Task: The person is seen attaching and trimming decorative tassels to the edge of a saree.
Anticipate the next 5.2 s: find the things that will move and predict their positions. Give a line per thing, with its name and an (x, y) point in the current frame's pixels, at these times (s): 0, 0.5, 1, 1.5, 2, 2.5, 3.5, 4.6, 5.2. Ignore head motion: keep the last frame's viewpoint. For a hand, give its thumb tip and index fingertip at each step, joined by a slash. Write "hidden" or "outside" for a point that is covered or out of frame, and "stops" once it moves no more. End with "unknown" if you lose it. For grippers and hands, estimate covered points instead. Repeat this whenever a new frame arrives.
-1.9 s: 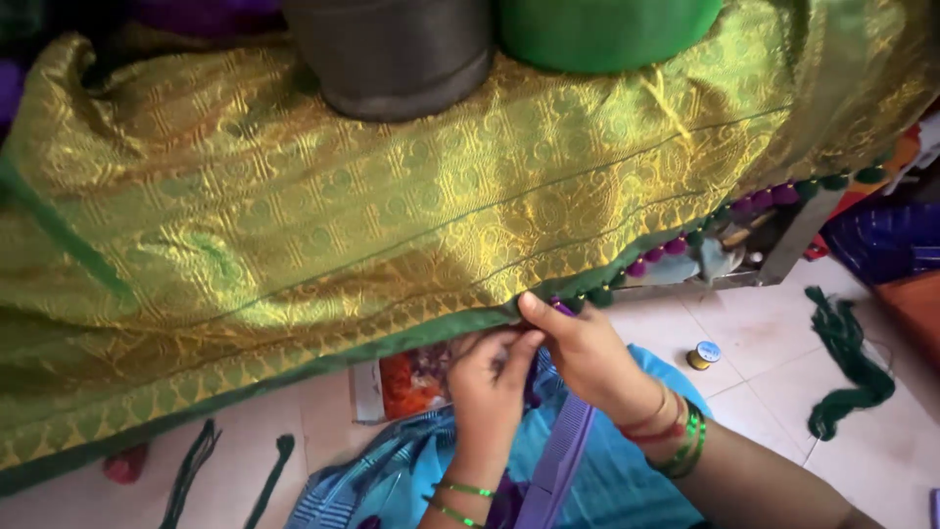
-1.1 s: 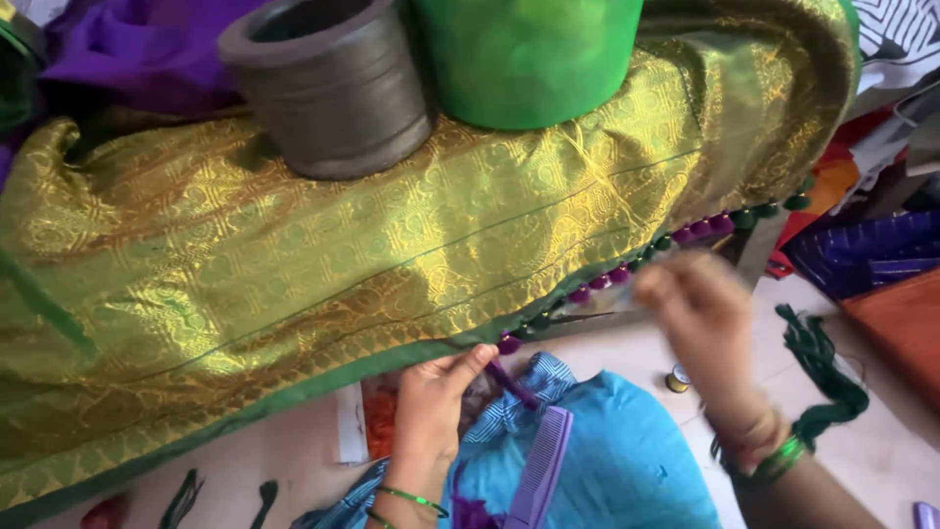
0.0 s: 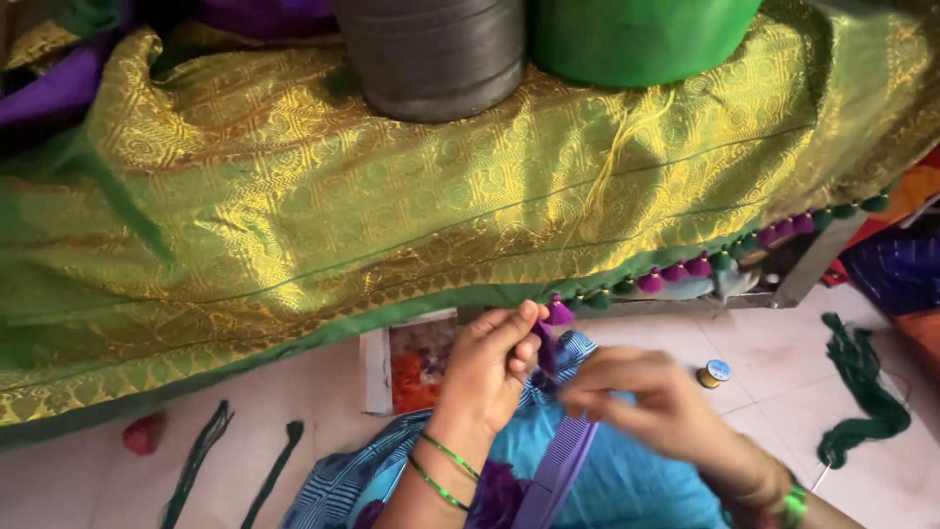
purple silk thread bundle: (545, 347) (527, 325) (527, 375) (522, 361) (517, 347) (511, 334) hidden (527, 351) (532, 344)
gold thread piece: (555, 376) (552, 387) (548, 399) (565, 326) hidden hidden hidden hidden hidden
left hand: (527, 309)/(539, 317) (517, 301)/(527, 304) (534, 312)/(544, 320) (551, 320)/(550, 335) (531, 322)/(536, 315) (535, 316)/(534, 313) (533, 319)/(531, 313) (537, 317)/(538, 311) (520, 315)/(521, 322)
right hand: (597, 387)/(584, 384) (804, 295)/(790, 301) (553, 387)/(533, 332) (601, 327)/(581, 318) (519, 316)/(503, 297) (532, 296)/(517, 278) (536, 309)/(522, 291) (551, 303)/(554, 292) (547, 308)/(541, 316)

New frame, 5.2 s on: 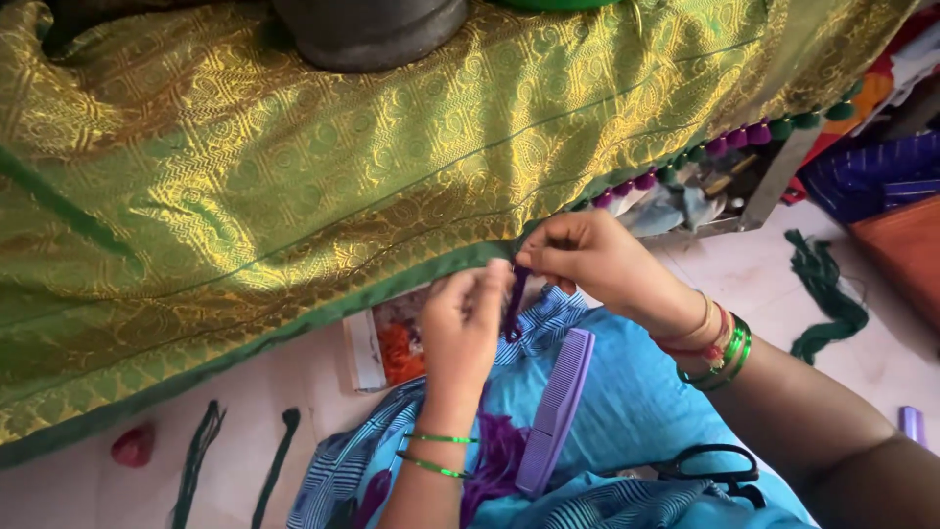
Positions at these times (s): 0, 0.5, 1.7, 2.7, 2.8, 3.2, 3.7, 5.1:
gold thread piece: hidden (510, 283) (519, 273) (526, 265) (524, 262) (507, 262) (523, 258) (520, 273)
left hand: (499, 271)/(502, 278) (520, 276)/(511, 275) (514, 278)/(513, 277) (501, 272)/(503, 250) (498, 276)/(497, 261) (488, 253)/(484, 256) (527, 274)/(520, 265) (487, 262)/(483, 266)
right hand: (526, 259)/(521, 268) (526, 260)/(525, 260) (532, 269)/(525, 258) (558, 265)/(554, 260) (556, 259)/(551, 254) (563, 268)/(530, 264) (549, 261)/(544, 254) (551, 261)/(558, 260)

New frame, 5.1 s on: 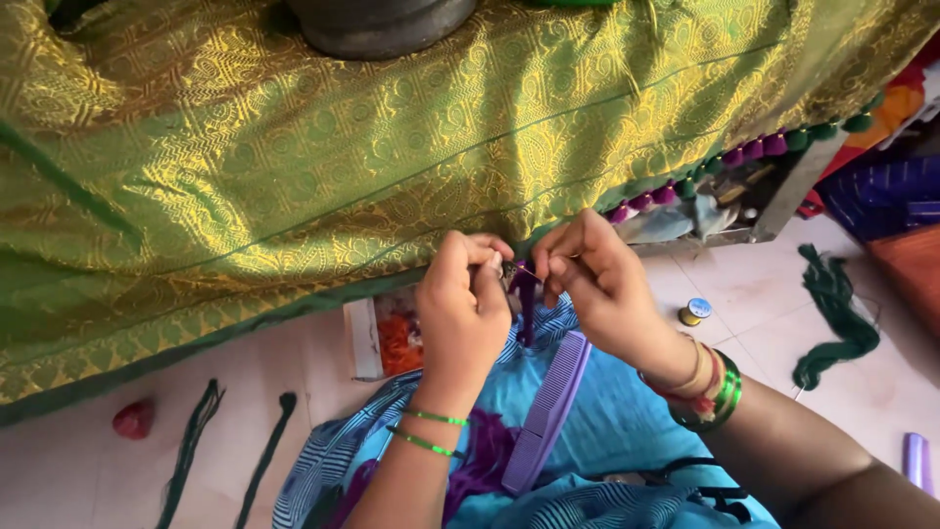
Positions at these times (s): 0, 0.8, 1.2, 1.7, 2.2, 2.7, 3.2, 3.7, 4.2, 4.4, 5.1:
black-handled scissors: (679, 482) (676, 503) (729, 488) (715, 366) (693, 356) (680, 339) (697, 308) (680, 276) (630, 254) (623, 257) (714, 490)
purple silk thread bundle: (526, 304) (526, 304) (526, 304) (526, 304) (526, 304) (525, 312) (513, 303) (524, 309) (520, 312) (520, 305) (515, 325)
gold thread piece: (524, 270) (535, 262) (526, 250) (518, 263) (522, 283) hidden hidden hidden hidden hidden hidden
left hand: (492, 258)/(487, 261) (501, 276)/(501, 275) (500, 269)/(496, 271) (515, 279)/(513, 279) (510, 298)/(506, 307) (513, 263)/(499, 243) (523, 270)/(511, 265) (518, 266)/(531, 262) (515, 274)/(527, 270) (516, 272)/(526, 267) (522, 276)/(542, 276)
right hand: (556, 260)/(563, 259) (707, 501)/(697, 488) (785, 508)/(753, 474) (770, 432)/(755, 412) (769, 402)/(745, 395) (725, 401)/(743, 380) (737, 375)/(735, 348) (726, 348)/(724, 292) (685, 326)/(675, 253) (677, 324)/(679, 265) (709, 455)/(696, 451)

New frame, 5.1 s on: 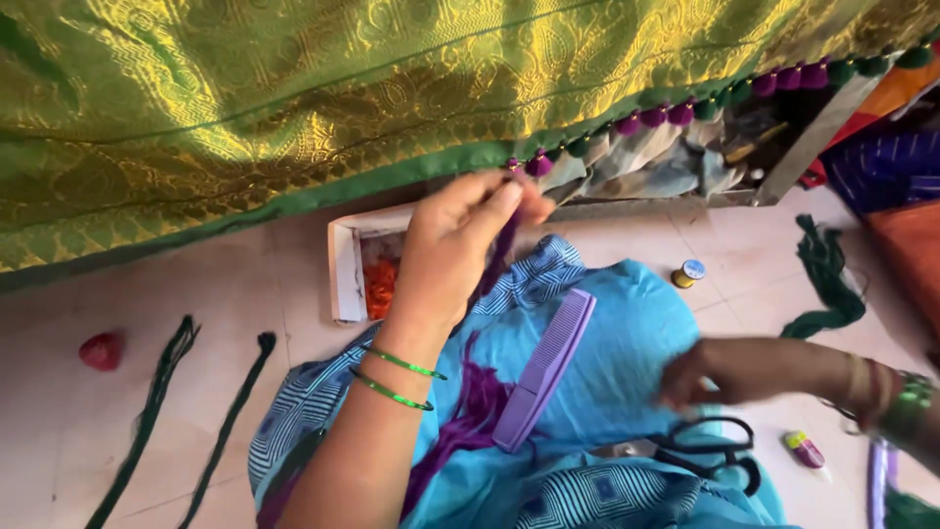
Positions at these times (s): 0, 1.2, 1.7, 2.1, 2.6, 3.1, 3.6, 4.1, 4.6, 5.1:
purple silk thread bundle: (501, 250) hidden (539, 280) (588, 246) (715, 221) (632, 229) (539, 237) (535, 239) (531, 239) (518, 239)
left hand: (512, 191)/(534, 195) (533, 293)/(514, 244) (546, 296)/(536, 304) (539, 316)/(527, 319) (523, 190)/(526, 193) (488, 190)/(509, 189) (506, 223)/(508, 201) (509, 227)/(513, 211) (506, 230)/(507, 219) (505, 185)/(515, 224)
right hand: (685, 403)/(673, 399) (543, 266)/(539, 257) (568, 266)/(551, 273) (656, 203)/(644, 215) (718, 205)/(708, 200) (571, 243)/(569, 246) (544, 238)/(532, 238) (542, 237)/(535, 234) (539, 239)/(528, 236) (523, 249)/(511, 253)

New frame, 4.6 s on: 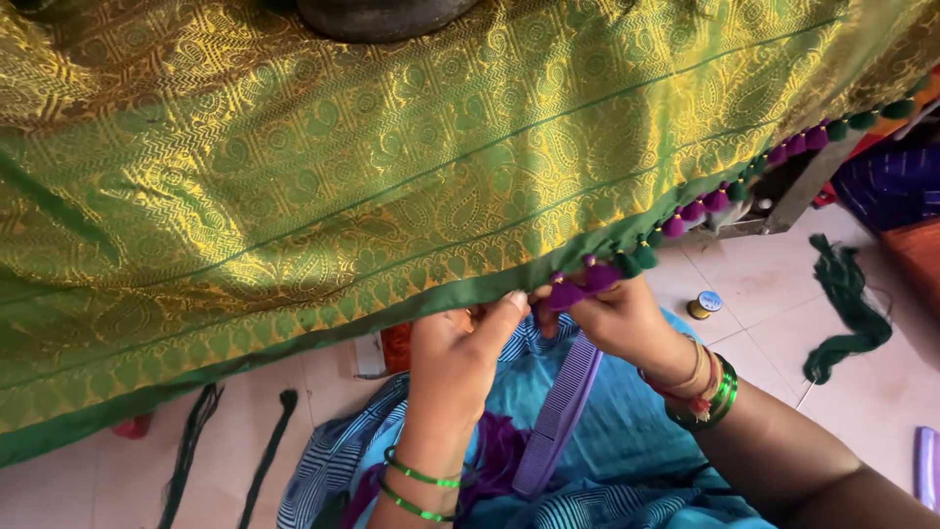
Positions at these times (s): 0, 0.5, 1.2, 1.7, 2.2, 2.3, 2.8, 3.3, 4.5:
purple silk thread bundle: (546, 314) (534, 320) (515, 329) (513, 312) (517, 296) (519, 295) (514, 291) (523, 292) (579, 334)
steel needle: hidden hidden (516, 247) hidden hidden hidden hidden (529, 228) hidden
left hand: (519, 299)/(519, 287) (514, 253)/(527, 288) (504, 265)/(527, 296) (512, 266)/(527, 265) (500, 257)/(529, 280) (502, 259)/(534, 274) (498, 254)/(529, 267) (497, 244)/(524, 245) (501, 277)/(504, 259)
right hand: (551, 294)/(540, 293) (536, 306)/(524, 311) (529, 294)/(520, 297) (533, 265)/(538, 254) (550, 232)/(566, 230) (555, 216)/(567, 220) (556, 233)/(557, 238) (553, 195)/(566, 191) (703, 375)/(693, 401)

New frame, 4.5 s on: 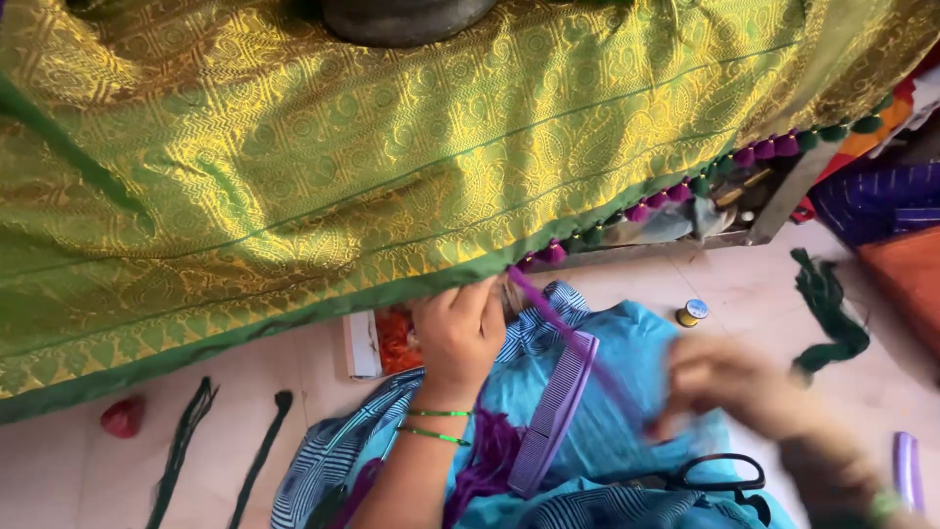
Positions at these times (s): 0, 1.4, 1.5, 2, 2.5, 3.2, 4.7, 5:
purple comb: (554, 411) (548, 406) (557, 411) (626, 269) (616, 276) (598, 250) (577, 444) (577, 444)
purple silk thread bundle: (573, 341) (503, 289) (497, 284) (527, 302) (509, 281) (508, 321) (523, 281) (520, 320)
left hand: (499, 283)/(502, 265) (508, 241)/(504, 221) (506, 242)/(504, 232) (510, 243)/(521, 255) (510, 243)/(522, 255) (505, 243)/(514, 259) (527, 269)/(527, 268) (515, 282)/(501, 278)
right hand: (692, 379)/(683, 405) (567, 416)/(534, 411) (576, 415)/(550, 412) (631, 260)/(591, 255) (608, 271)/(579, 267) (594, 260)/(565, 260) (533, 271)/(524, 256) (526, 260)/(514, 265)

